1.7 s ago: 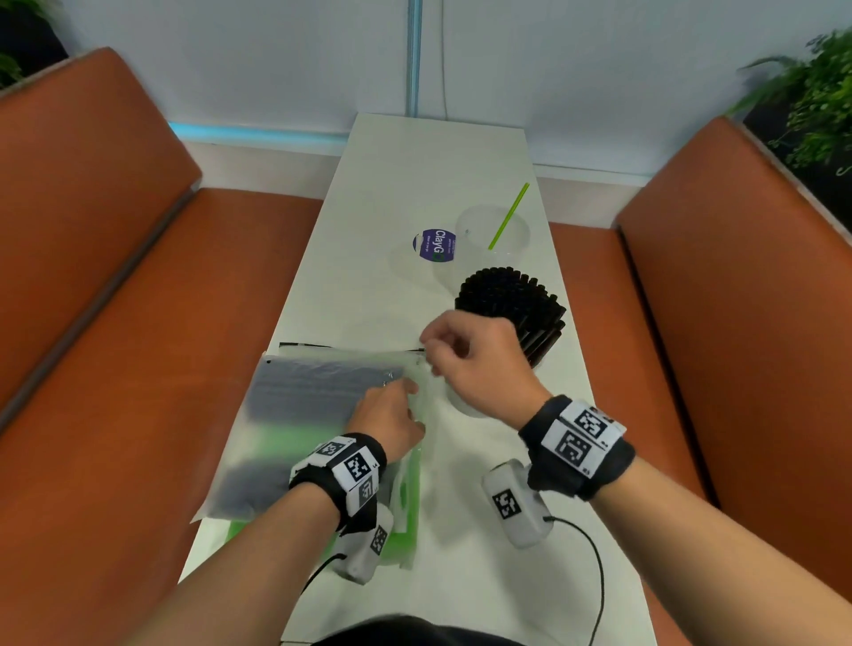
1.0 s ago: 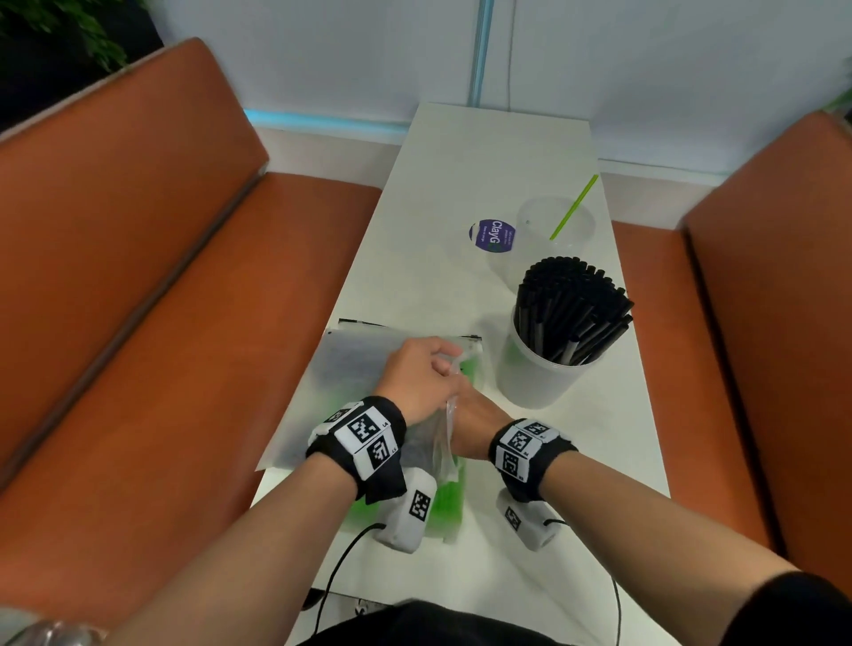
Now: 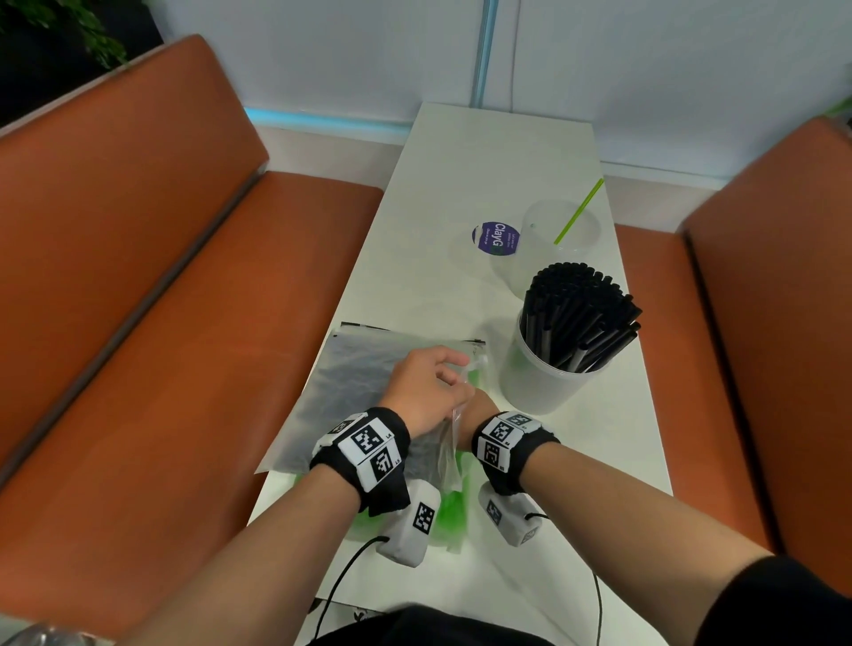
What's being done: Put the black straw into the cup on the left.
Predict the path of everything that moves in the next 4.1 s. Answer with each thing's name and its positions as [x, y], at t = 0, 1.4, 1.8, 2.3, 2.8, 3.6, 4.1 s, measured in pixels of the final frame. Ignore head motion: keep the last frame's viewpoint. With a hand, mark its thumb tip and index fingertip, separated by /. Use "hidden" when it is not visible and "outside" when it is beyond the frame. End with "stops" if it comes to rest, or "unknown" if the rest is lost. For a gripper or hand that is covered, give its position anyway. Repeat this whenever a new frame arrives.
bundle of black straws: hidden [540, 395] [517, 374] [595, 321] [611, 319] [661, 292] [592, 326]
left hand: [469, 390]/[469, 361] [471, 317]/[505, 341] [507, 299]/[530, 312] [527, 401]/[527, 376] [480, 311]/[516, 325] [504, 395]/[542, 351] [508, 389]/[545, 353]
right hand: [445, 415]/[435, 391] [567, 424]/[565, 420] [508, 400]/[506, 381] [570, 280]/[582, 271] [667, 248]/[681, 258] [675, 234]/[681, 236] [572, 321]/[595, 294]

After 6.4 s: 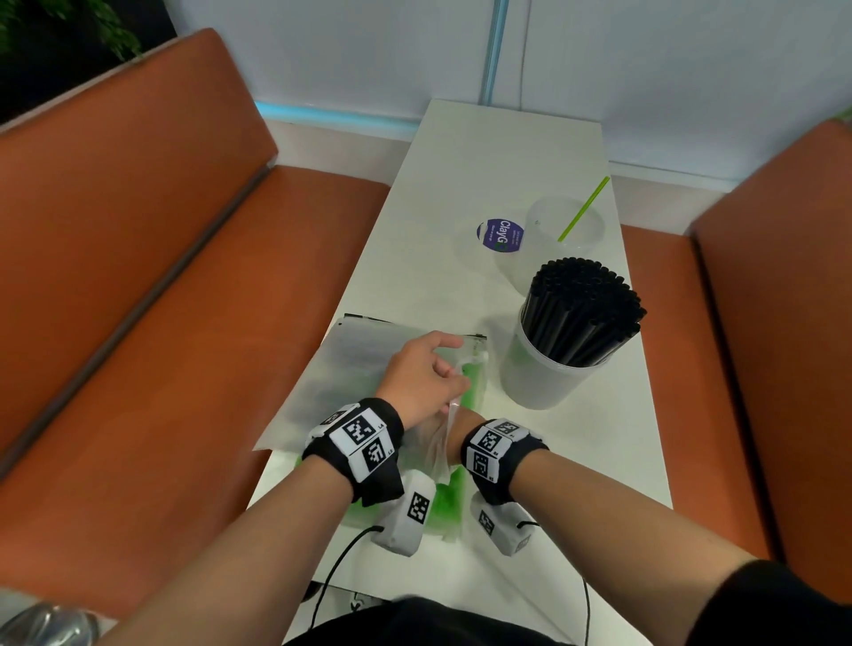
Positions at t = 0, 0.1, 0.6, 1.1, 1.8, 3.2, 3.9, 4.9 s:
bundle of black straws: hidden hidden hidden [541, 424] [535, 392] [638, 315] [646, 290] hidden
left hand: [461, 381]/[461, 341] [461, 381]/[461, 342] [458, 383]/[458, 346] [448, 378]/[454, 359] [507, 313]/[523, 332] [501, 326]/[513, 318] [502, 379]/[547, 344] [512, 378]/[549, 345]
right hand: [427, 435]/[423, 415] [436, 435]/[426, 407] [444, 422]/[443, 412] [588, 460]/[583, 457] [532, 417]/[534, 407] [675, 254]/[694, 261] [652, 240]/[658, 244] [544, 303]/[555, 264]

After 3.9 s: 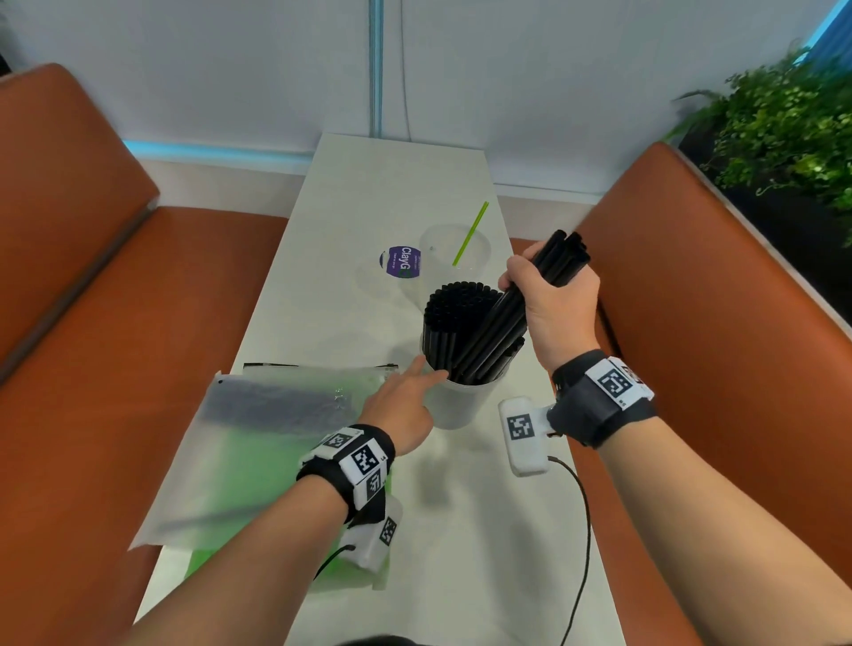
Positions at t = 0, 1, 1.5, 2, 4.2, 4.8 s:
clear plastic bag: [264, 453] [264, 453] [264, 453] [263, 451] [272, 444] [283, 438]
left hand: [407, 410]/[447, 368] [416, 408]/[448, 368] [421, 407]/[444, 366] [386, 408]/[375, 375] [364, 416]/[364, 378] [367, 397]/[391, 398]
right hand: [513, 264]/[519, 267] [435, 330]/[441, 290] [440, 318]/[443, 299] [427, 292]/[420, 280] [360, 460]/[362, 441] [372, 440]/[371, 440]

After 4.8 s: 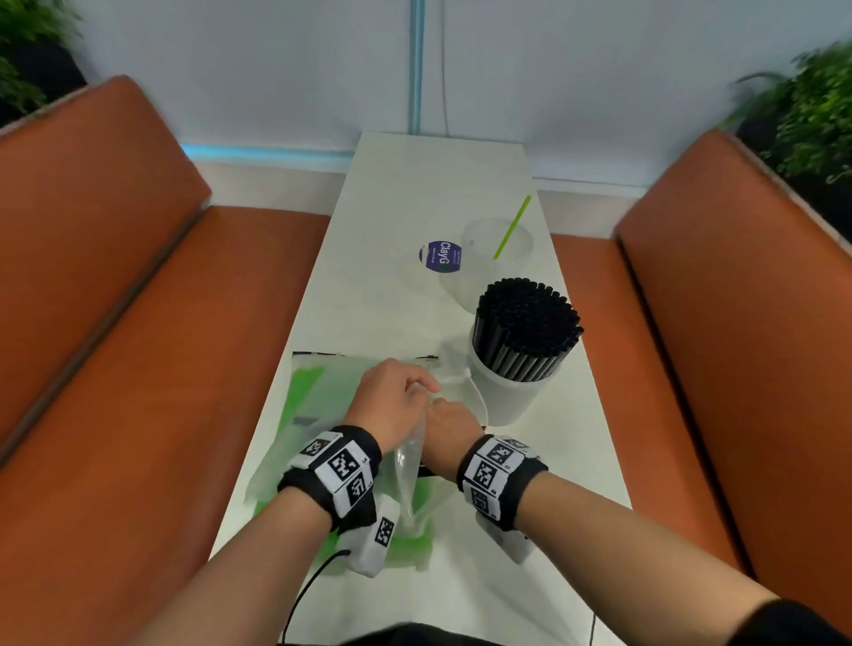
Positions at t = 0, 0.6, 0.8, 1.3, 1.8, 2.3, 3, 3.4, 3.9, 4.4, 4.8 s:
clear plastic bag: [339, 420] [336, 421] [335, 421] [315, 431] [326, 412] stops
bundle of black straws: hidden hidden hidden [452, 417] [501, 419] [519, 405] [491, 408] [538, 330] [552, 324] [566, 299] [546, 305]
left hand: [415, 385]/[438, 387] [402, 385]/[421, 376] [407, 388]/[424, 377] [386, 390]/[403, 374] [408, 390]/[414, 375] [408, 373]/[414, 383] [452, 302]/[475, 313] [526, 415]/[510, 392] [442, 313]/[487, 336] [458, 396]/[489, 350] [465, 390]/[498, 358]
right hand: [418, 427]/[416, 427] [434, 418]/[429, 417] [438, 413]/[435, 420] [505, 415]/[493, 412] [545, 440]/[545, 447] [571, 426]/[567, 434] [463, 413]/[472, 413] [497, 315]/[503, 313] [578, 261]/[583, 266] [550, 257]/[554, 271] [518, 282]/[523, 291]

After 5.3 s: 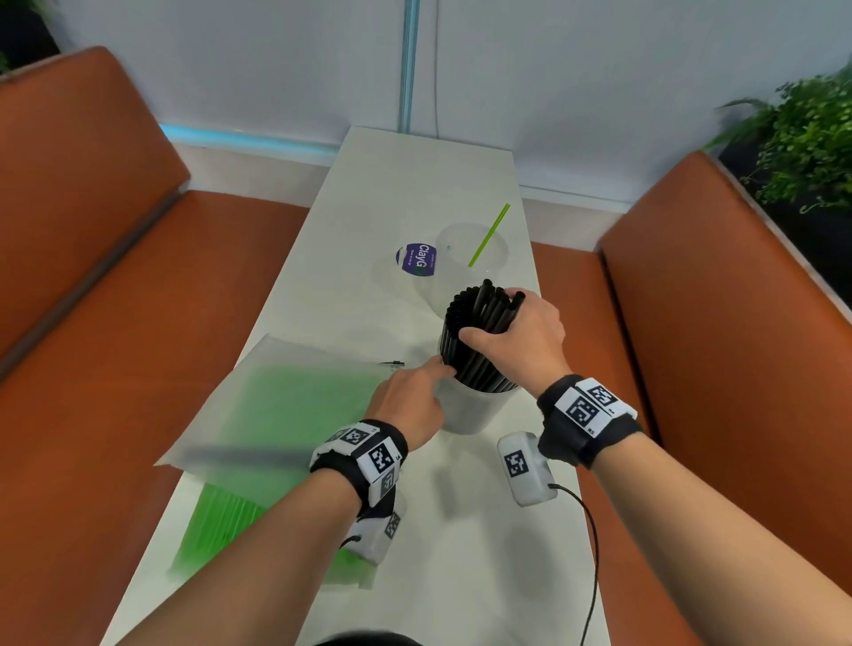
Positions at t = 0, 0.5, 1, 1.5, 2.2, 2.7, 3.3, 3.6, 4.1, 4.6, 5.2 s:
clear plastic bag: [280, 416] [280, 416] [280, 416] [280, 416] [281, 409] [294, 395] [271, 416] stops
thin bunch of black straws: [256, 457] [256, 457] [256, 457] [256, 457] hidden hidden [296, 444] [427, 435] [453, 445] [488, 388] [518, 360]
left hand: [421, 401]/[456, 366] [426, 400]/[457, 365] [426, 396]/[449, 370] [424, 401]/[457, 363] [362, 417]/[369, 385] [374, 421]/[387, 379] [362, 423]/[382, 387] [369, 415]/[387, 388] [394, 359]/[409, 364] [423, 337]/[433, 314] [450, 417]/[463, 420]
right hand: [459, 330]/[484, 314] [452, 304]/[466, 257] [429, 343]/[445, 292] [433, 329]/[439, 292] [376, 454]/[362, 444] [330, 465]/[328, 457] [393, 449]/[373, 445] [506, 455]/[484, 451] [498, 474]/[472, 473] [473, 415]/[463, 402] [535, 335]/[534, 320]

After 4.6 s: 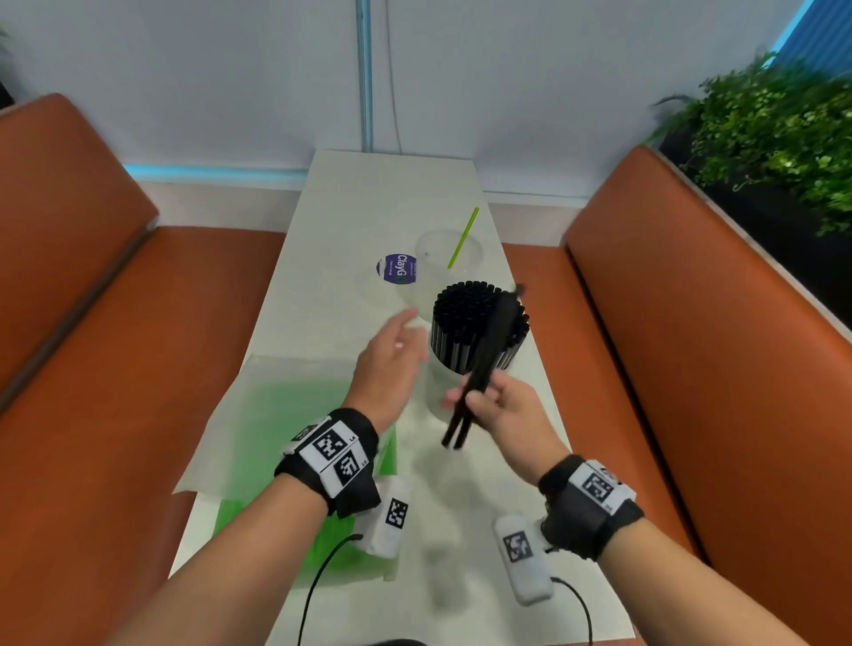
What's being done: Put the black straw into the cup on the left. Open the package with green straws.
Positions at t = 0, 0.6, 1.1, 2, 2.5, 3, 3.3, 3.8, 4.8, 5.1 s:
clear plastic bag: [282, 426] [282, 426] [282, 426] [282, 426] [292, 422] [382, 410] [458, 403] [518, 471] [500, 496] [500, 496]
package of green straws: [306, 469] [306, 469] [306, 469] [306, 469] [306, 469] [306, 469] [306, 469] [306, 469] [322, 467] [281, 467]
thin bunch of black straws: [483, 369] [507, 340] [512, 325] hidden hidden hidden hidden hidden hidden hidden
left hand: [420, 330]/[425, 311] [451, 404]/[463, 404] [429, 411]/[456, 363] [425, 410]/[458, 367] [356, 437]/[372, 396] [377, 407]/[409, 405] [378, 334]/[401, 359] [463, 422]/[438, 400] [409, 461]/[375, 415] [344, 504]/[345, 451]
right hand: [471, 398]/[461, 387] [519, 317]/[516, 304] [507, 306]/[505, 295] [465, 332]/[469, 291] [434, 309]/[457, 249] [453, 431]/[437, 411] [539, 360]/[537, 355] [594, 375]/[623, 355] [503, 486]/[514, 448] [438, 459]/[433, 441]

